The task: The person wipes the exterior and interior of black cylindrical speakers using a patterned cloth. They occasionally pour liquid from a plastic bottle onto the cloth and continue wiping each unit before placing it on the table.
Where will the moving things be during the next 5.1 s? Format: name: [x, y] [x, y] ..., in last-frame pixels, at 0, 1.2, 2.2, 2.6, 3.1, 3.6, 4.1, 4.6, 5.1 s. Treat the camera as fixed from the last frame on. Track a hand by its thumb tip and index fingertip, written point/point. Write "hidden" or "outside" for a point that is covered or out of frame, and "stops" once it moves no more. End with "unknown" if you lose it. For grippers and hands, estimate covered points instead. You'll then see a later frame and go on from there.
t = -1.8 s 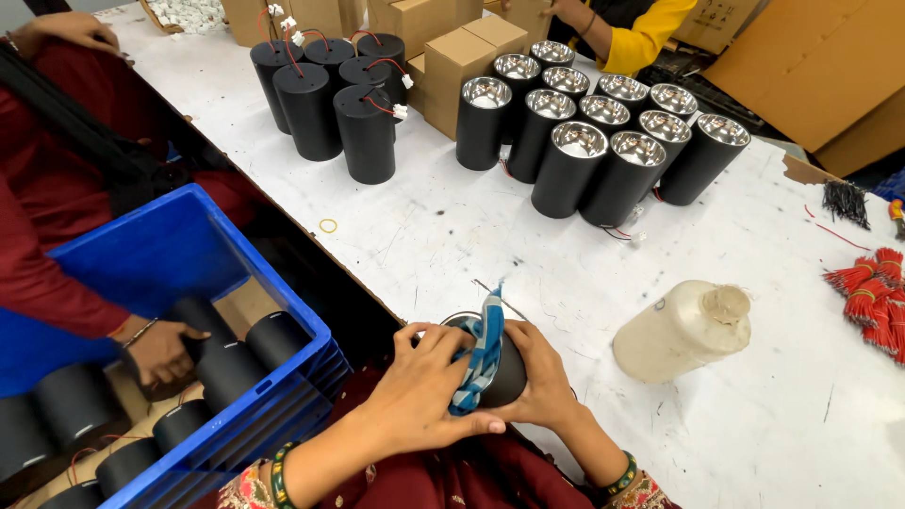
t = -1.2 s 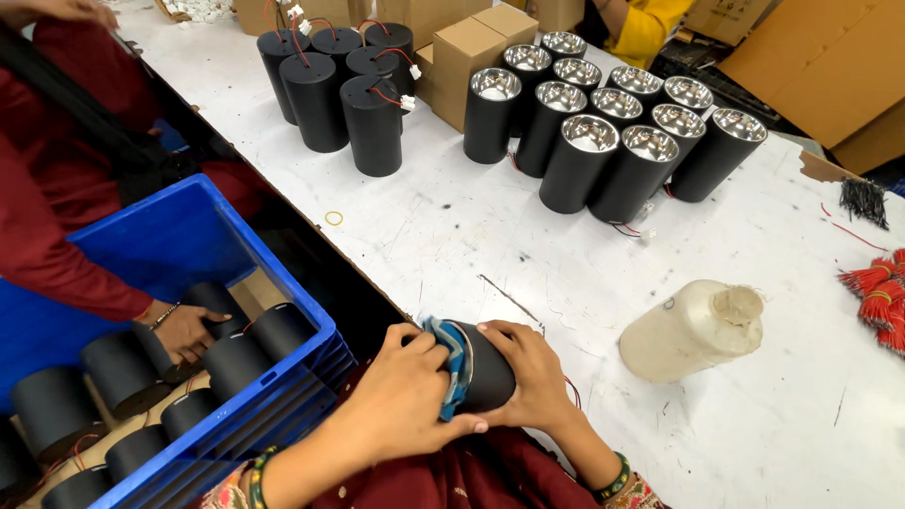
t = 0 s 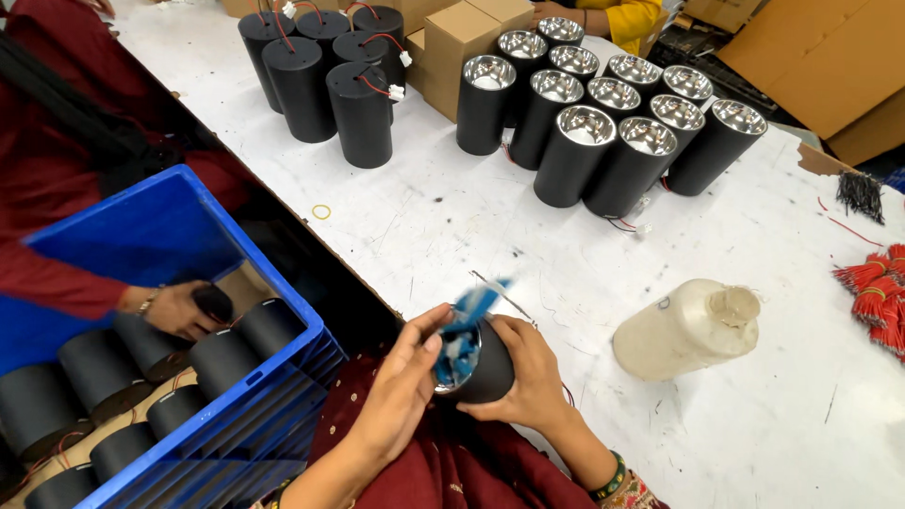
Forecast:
blue patterned cloth: [464, 332] [411, 378] [342, 319] [337, 301] stops
black cylindrical speaker: [481, 363] [469, 368] [499, 325] [484, 228] [482, 163] [463, 140] [475, 121] stops
left hand: [431, 340]/[450, 316] [396, 364]/[416, 361] [327, 315]/[333, 302] [320, 302]/[325, 289] stops
right hand: [464, 405]/[491, 321] [457, 416]/[474, 327] [480, 356]/[522, 285] [456, 248]/[512, 203] [449, 173]/[512, 142] [430, 152]/[492, 123] [440, 132]/[503, 109] [417, 136]/[486, 114] [324, 125]/[384, 91]

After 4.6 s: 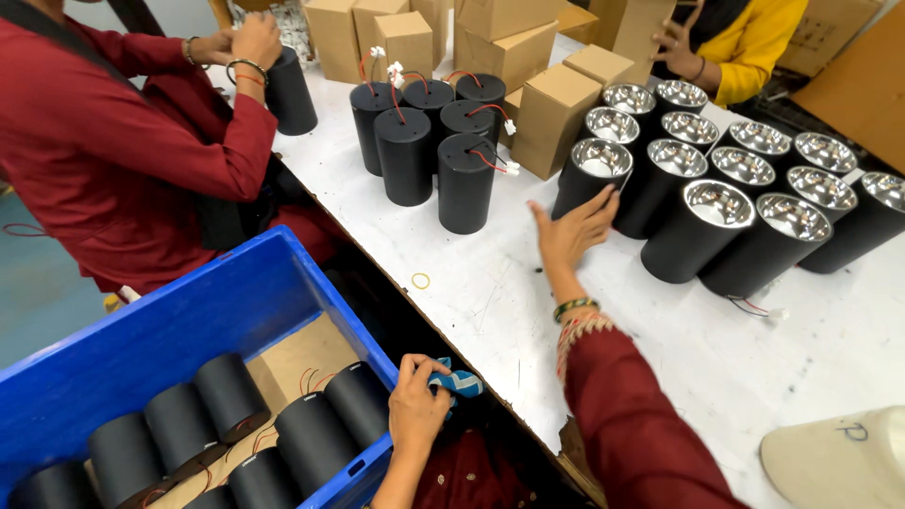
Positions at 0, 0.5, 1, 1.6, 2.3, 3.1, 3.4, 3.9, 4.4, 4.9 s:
blue patterned cloth: [457, 382] [457, 385] [457, 383] [456, 376] [647, 495] outside outside [597, 482] [605, 423] [750, 451]
black cylindrical speaker: [465, 184] [463, 183] [476, 205] [732, 440] [733, 441] [733, 441] [733, 441] [733, 441] [733, 441] [736, 416]
translucent plastic bottle: [840, 460] [840, 460] [840, 460] [840, 460] [875, 466] outside outside outside outside outside
left hand: [441, 385]/[443, 372] [438, 389]/[440, 376] [443, 384]/[443, 373] [443, 370]/[444, 363] [645, 502]/[645, 479] outside outside [580, 483]/[597, 462] [609, 439]/[606, 388] [713, 482]/[731, 421]
right hand: [530, 205]/[614, 189] [439, 195]/[499, 160] [456, 206]/[507, 173] [696, 464]/[745, 394] [826, 468]/outside outside outside [895, 484]/outside outside [669, 427]/[737, 372]

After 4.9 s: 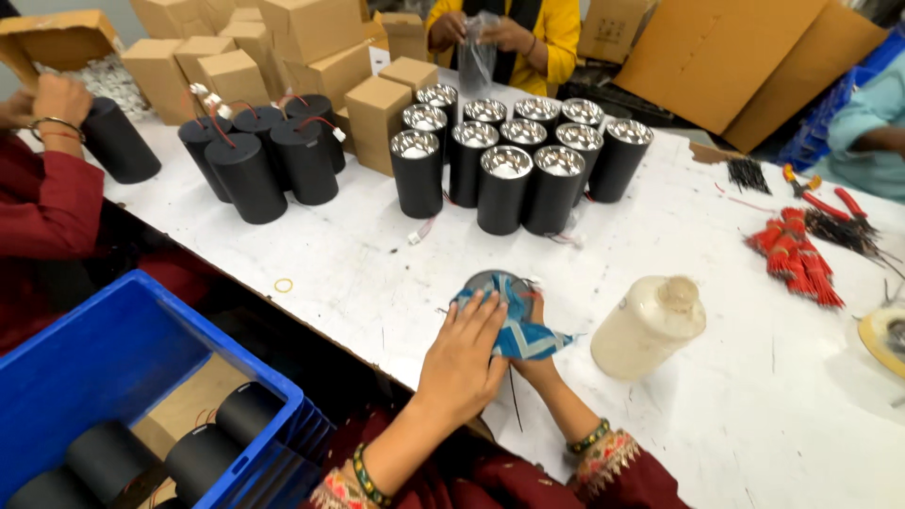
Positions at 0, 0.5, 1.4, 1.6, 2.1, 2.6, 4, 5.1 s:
blue patterned cloth: [518, 322] [557, 346] [547, 295] [534, 293] [400, 346] [429, 325] [474, 410] [444, 433]
black cylindrical speaker: [495, 297] [487, 296] [482, 297] [481, 298] [478, 328] [487, 351] [477, 358] [473, 375]
left hand: [499, 354]/[502, 305] [538, 334]/[554, 313] [520, 311]/[524, 272] [508, 322]/[511, 277] [372, 331]/[392, 310] [396, 275]/[420, 240] [480, 383]/[468, 329] [429, 405]/[427, 361]
right hand: [491, 335]/[534, 280] [482, 338]/[499, 294] [484, 332]/[507, 290] [487, 325]/[506, 292] [480, 325]/[492, 287] [511, 314]/[471, 303] [498, 350]/[464, 345] [529, 326]/[478, 321]

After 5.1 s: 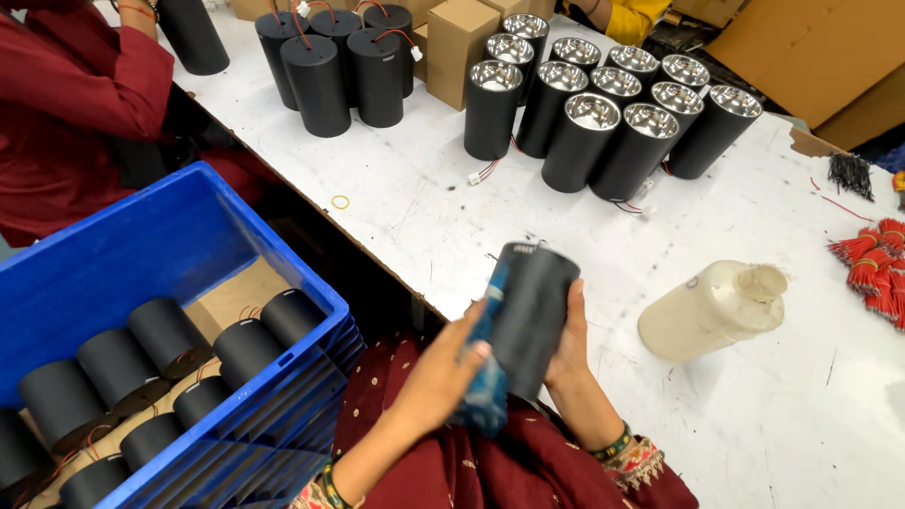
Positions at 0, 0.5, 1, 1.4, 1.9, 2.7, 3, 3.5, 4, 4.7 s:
blue patterned cloth: [485, 370] [467, 335] [453, 418] [454, 384] [490, 355] [486, 365] [468, 370] [438, 327] [477, 325] [457, 337]
black cylindrical speaker: [529, 320] [503, 357] [513, 338] [512, 319] [502, 376] [504, 360] [510, 338] [540, 310] [539, 306] [529, 306]
left hand: [476, 342]/[476, 301] [475, 273]/[490, 255] [492, 401]/[473, 337] [463, 365]/[461, 320] [508, 296]/[514, 254] [502, 363]/[500, 306] [448, 365]/[467, 332] [437, 342]/[423, 315] [535, 394]/[504, 327] [508, 393]/[492, 348]
right hand: [582, 286]/[528, 274] [550, 313]/[500, 305] [576, 301]/[508, 285] [574, 299]/[510, 282] [543, 324]/[496, 306] [534, 327]/[492, 321] [559, 309]/[502, 300] [600, 293]/[552, 268] [605, 300]/[554, 282] [599, 290]/[552, 267]

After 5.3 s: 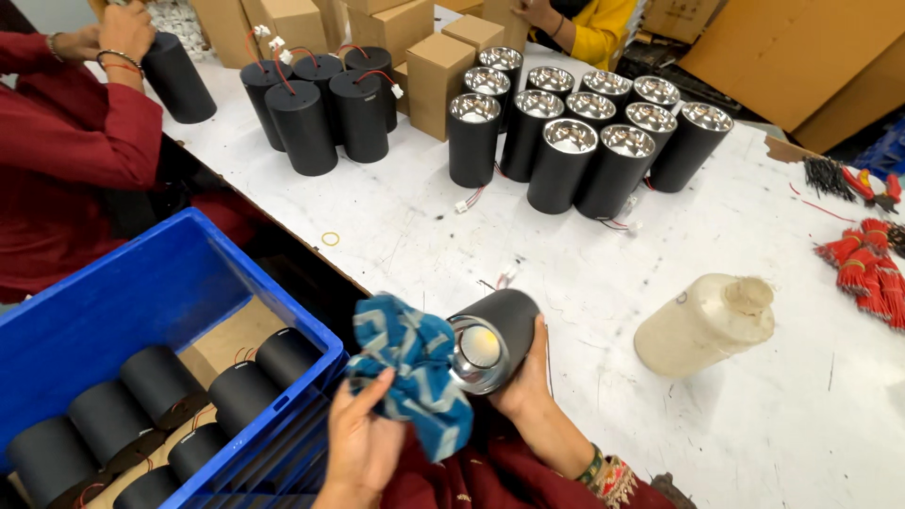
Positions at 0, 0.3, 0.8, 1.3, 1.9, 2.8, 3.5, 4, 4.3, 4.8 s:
blue patterned cloth: [413, 368] [415, 389] [412, 384] [356, 365] [310, 351] [313, 350] [316, 343] [324, 340] [437, 293] [566, 269]
black cylindrical speaker: [492, 339] [490, 323] [530, 282] [530, 282] [502, 192] [513, 142] stops
black cylindrical speaker: [178, 79] [178, 79] [178, 79] [178, 79] [178, 79] [178, 79] [144, 88] [455, 284] [531, 317] [580, 311]
left hand: [383, 374]/[380, 348] [396, 383]/[399, 356] [395, 376]/[392, 348] [348, 357]/[340, 339] [293, 341]/[282, 333] [298, 342]/[291, 335] [301, 346]/[290, 332] [296, 350]/[301, 325] [412, 299]/[421, 270] [593, 333]/[565, 260]
right hand: [544, 317]/[488, 312] [540, 316]/[489, 309] [541, 318]/[498, 325] [526, 331]/[589, 285] [487, 223]/[537, 187] [423, 168]/[426, 180] [292, 153]/[341, 120] [486, 310]/[523, 247] [517, 347]/[557, 282] [517, 348]/[568, 289]

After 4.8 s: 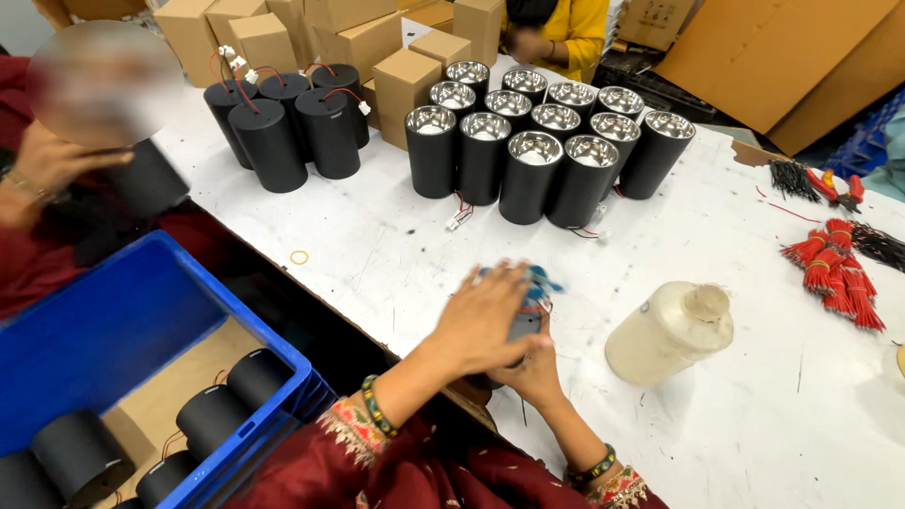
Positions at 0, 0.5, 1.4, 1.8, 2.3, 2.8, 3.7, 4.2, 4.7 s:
blue patterned cloth: [523, 283] [505, 277] [545, 334] [529, 321] [397, 341] [430, 339] [438, 420] [430, 406] [467, 379]
black cylindrical speaker: [518, 328] [498, 329] [475, 315] [470, 318] [471, 321] [435, 380] [431, 359] [444, 361] [452, 379]
left hand: [549, 347]/[523, 273] [506, 344]/[492, 272] [567, 371]/[537, 298] [528, 359]/[533, 306] [373, 333]/[385, 325] [448, 341]/[444, 282] [403, 386]/[445, 382] [417, 405]/[405, 379] [472, 394]/[480, 346]
right hand: [483, 362]/[533, 301] [472, 375]/[510, 305] [504, 360]/[497, 328] [504, 350]/[502, 326] [475, 361]/[507, 302] [507, 349]/[462, 335] [532, 321]/[467, 308] [525, 327]/[480, 314] [508, 351]/[467, 342]

